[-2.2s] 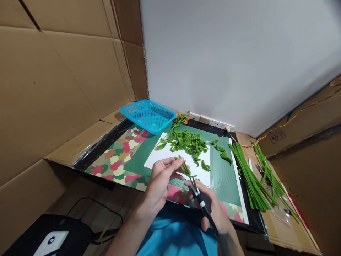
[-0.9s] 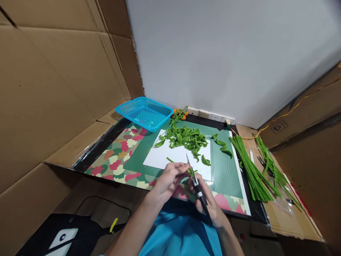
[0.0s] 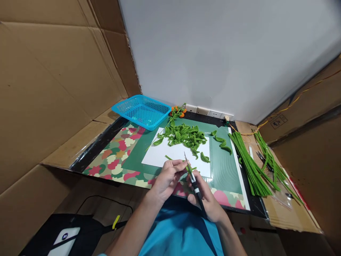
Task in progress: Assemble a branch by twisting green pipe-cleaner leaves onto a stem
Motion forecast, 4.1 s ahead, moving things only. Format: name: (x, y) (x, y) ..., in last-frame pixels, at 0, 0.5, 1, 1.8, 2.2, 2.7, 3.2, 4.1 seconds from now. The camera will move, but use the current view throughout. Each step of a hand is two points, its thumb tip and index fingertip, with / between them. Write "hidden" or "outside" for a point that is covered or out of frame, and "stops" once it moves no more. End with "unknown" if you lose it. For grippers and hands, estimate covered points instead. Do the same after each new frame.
black and white scissors: (194, 182) (193, 180) (195, 178) (196, 179) (195, 181) (193, 178) (195, 175) (205, 178)
left hand: (192, 164)/(188, 167) (191, 166)/(188, 165) (192, 165)/(190, 166) (193, 165)/(189, 168) (193, 165)/(188, 168) (192, 166)/(188, 167) (194, 160)/(189, 161) (188, 147)/(185, 149)
right hand: (189, 195)/(184, 175) (188, 197)/(188, 185) (196, 204)/(189, 182) (194, 204)/(188, 178) (189, 194)/(189, 184) (189, 192)/(188, 183) (186, 190)/(188, 179) (195, 190)/(196, 175)

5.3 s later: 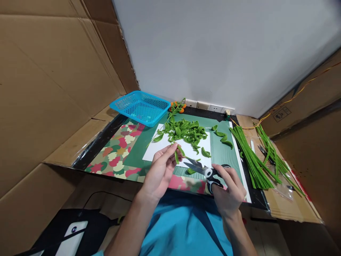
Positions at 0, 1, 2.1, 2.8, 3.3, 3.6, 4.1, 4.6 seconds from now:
black and white scissors: (208, 172) (209, 171) (214, 160) (224, 159) (237, 154) (247, 155) (242, 159) (239, 158)
long green pipe cleaner: (188, 159) (188, 159) (188, 159) (187, 158) (200, 150) (207, 157) stops
short green pipe-cleaner piece: (178, 153) (188, 157) (171, 154) (169, 152) stops
left hand: (179, 144)/(179, 148) (189, 151)/(188, 153) (176, 146)/(173, 144) (181, 156)/(184, 154) (196, 151)/(197, 154) (203, 157)/(205, 158) (204, 159)/(206, 158) (203, 160)/(205, 161)
right hand: (220, 178)/(212, 165) (222, 177)/(215, 164) (220, 172)/(217, 159) (216, 168)/(223, 158) (213, 156)/(225, 154) (219, 151)/(230, 153) (214, 153)/(225, 157) (215, 153)/(225, 155)

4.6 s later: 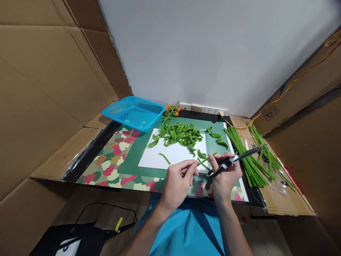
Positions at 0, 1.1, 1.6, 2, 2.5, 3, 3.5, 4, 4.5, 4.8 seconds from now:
black and white scissors: (233, 159) (241, 159) (227, 159) (245, 157) (235, 160) (228, 161) (242, 157) (236, 155) (214, 169) (204, 173)
long green pipe cleaner: (201, 162) (203, 162) (200, 160) (197, 158) (199, 162) (196, 160) (200, 162) (193, 157) (176, 145) (172, 143)
left hand: (199, 163)/(201, 164) (198, 163)/(201, 165) (196, 162)/(198, 162) (192, 163)/(195, 162) (192, 164)/(197, 162) (193, 164)/(197, 162) (195, 165)/(195, 173) (184, 156)/(185, 156) (174, 148)/(173, 146) (168, 144)/(169, 146)
right hand: (211, 156)/(221, 157) (216, 154)/(226, 157) (202, 157)/(212, 158) (221, 152)/(228, 154) (209, 155)/(217, 153) (203, 158)/(212, 160) (213, 155)/(224, 157) (208, 155)/(219, 156) (200, 178)/(203, 159) (190, 192)/(193, 163)

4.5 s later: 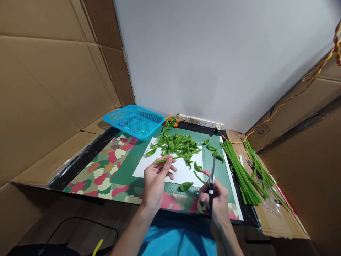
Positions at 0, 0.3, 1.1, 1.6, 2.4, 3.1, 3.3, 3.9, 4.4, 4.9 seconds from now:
black and white scissors: (212, 183) (202, 187) (206, 181) (223, 172) (217, 170) (204, 170) (203, 170) (201, 171) (197, 174) (194, 176)
long green pipe cleaner: (178, 156) (175, 155) (177, 157) (196, 174) (191, 180) (187, 183) (188, 183) (186, 176) (180, 173) (179, 172)
left hand: (174, 159)/(172, 157) (169, 155)/(169, 157) (168, 155)/(168, 159) (184, 164)/(186, 170) (185, 165)/(189, 169) (191, 170)/(195, 181) (191, 170)/(196, 174) (189, 170)/(194, 170) (180, 164)/(182, 164) (180, 165)/(181, 166)
right hand: (197, 192)/(201, 172) (187, 207)/(191, 176) (193, 190)/(198, 175) (197, 176)/(207, 172) (196, 176)/(203, 173) (187, 187)/(194, 175) (188, 187)/(194, 176) (186, 184)/(191, 172) (181, 180)/(192, 176) (176, 183)/(188, 176)

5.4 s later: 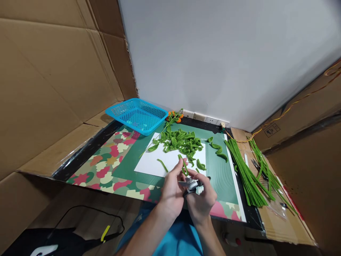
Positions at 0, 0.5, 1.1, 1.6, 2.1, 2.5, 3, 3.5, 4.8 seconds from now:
black and white scissors: (192, 185) (187, 198) (183, 201) (185, 201) (187, 193) (188, 193) (186, 193) (187, 192) (205, 175)
left hand: (183, 159)/(184, 158) (181, 161)/(186, 161) (180, 161)/(184, 162) (182, 161)/(183, 161) (180, 162)/(182, 161) (179, 163)/(181, 161) (178, 164)/(181, 162) (178, 162)/(181, 161) (186, 165)/(186, 165)
right hand: (188, 180)/(191, 172) (188, 187)/(188, 183) (187, 187)/(183, 185) (188, 188)/(185, 180) (189, 183)/(186, 174) (187, 182)/(186, 177) (186, 183)/(184, 178) (189, 183)/(185, 174) (185, 177)/(197, 176)

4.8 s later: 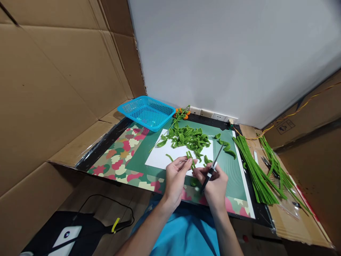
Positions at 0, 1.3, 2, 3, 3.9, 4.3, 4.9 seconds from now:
black and white scissors: (212, 169) (203, 167) (196, 169) (212, 168) (210, 166) (207, 166) (200, 173)
long green pipe cleaner: (192, 164) (187, 169) (185, 170) (191, 165) (192, 164) (186, 159) (188, 148)
left hand: (194, 159)/(193, 159) (188, 158)/(187, 160) (181, 160)/(183, 164) (186, 155)/(186, 155) (193, 161)/(189, 162) (188, 153)/(188, 157) (186, 139)/(187, 144)
right hand: (193, 170)/(204, 170) (189, 176)/(200, 176) (190, 176)/(198, 179) (193, 171)/(204, 169) (194, 173)/(204, 170) (194, 173)/(199, 167) (190, 189)/(188, 163)

